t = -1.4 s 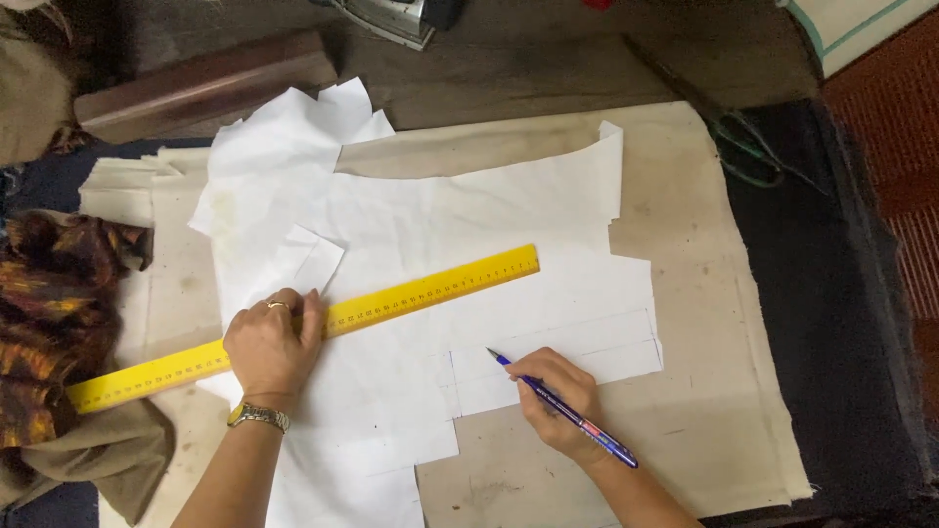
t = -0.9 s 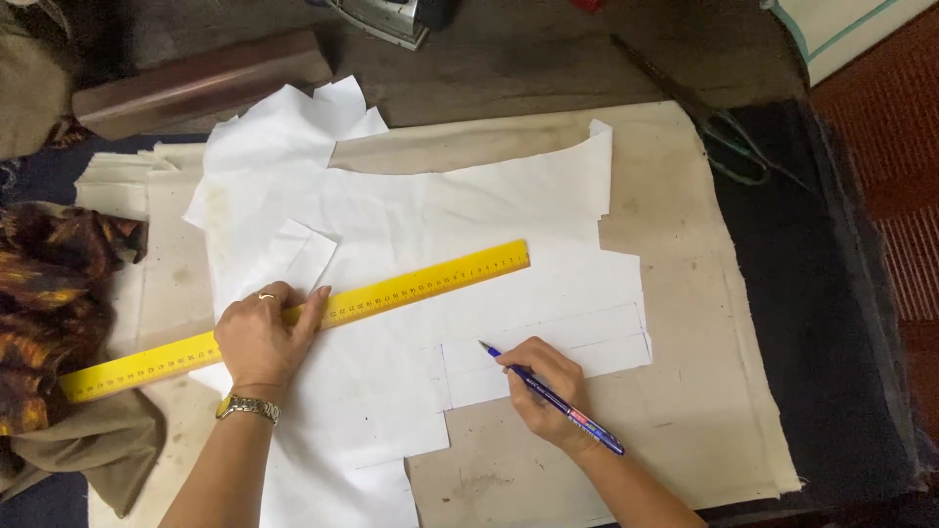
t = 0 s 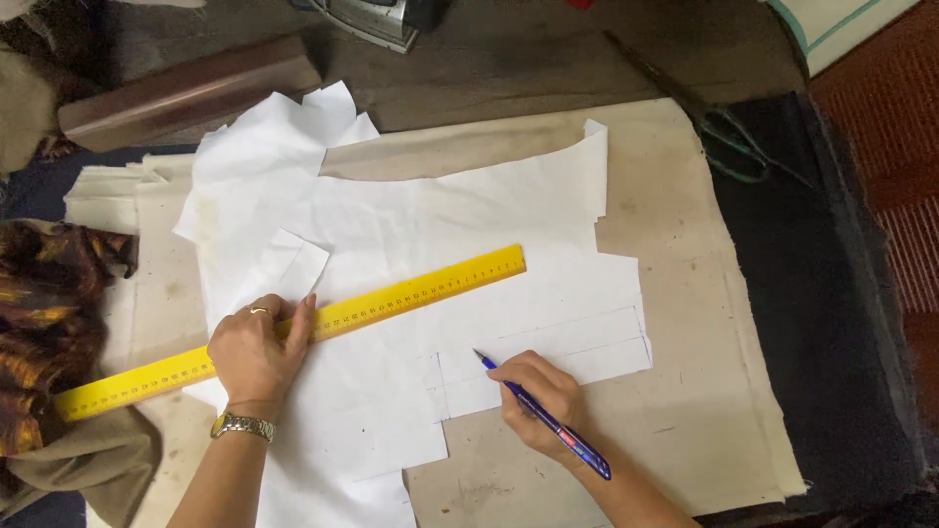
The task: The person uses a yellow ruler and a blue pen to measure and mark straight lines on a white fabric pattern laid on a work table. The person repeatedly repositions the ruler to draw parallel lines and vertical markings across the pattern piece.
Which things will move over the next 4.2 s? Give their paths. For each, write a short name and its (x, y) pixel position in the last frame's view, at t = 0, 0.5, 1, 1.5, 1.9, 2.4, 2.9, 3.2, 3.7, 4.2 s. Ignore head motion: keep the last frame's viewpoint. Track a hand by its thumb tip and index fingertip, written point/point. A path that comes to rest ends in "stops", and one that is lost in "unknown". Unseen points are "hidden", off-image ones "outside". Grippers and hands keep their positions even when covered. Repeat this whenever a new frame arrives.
blue ballpoint pen: (543, 415) (527, 409) (527, 408) (550, 396) (662, 232) (674, 239) stops
large green-handled scissors: (697, 111) (697, 111) (697, 111) (697, 111) (697, 111) (697, 111) (699, 107) (713, 109) (803, 146) (644, 352)
right hand: (502, 384)/(492, 375) (485, 390)/(476, 373) (488, 387)/(476, 373) (513, 371)/(502, 361) (693, 249)/(699, 241) (743, 150)/(750, 124) (733, 158)/(732, 100) (762, 162)/(769, 108) (792, 210)/(804, 171) (630, 386)/(629, 383)

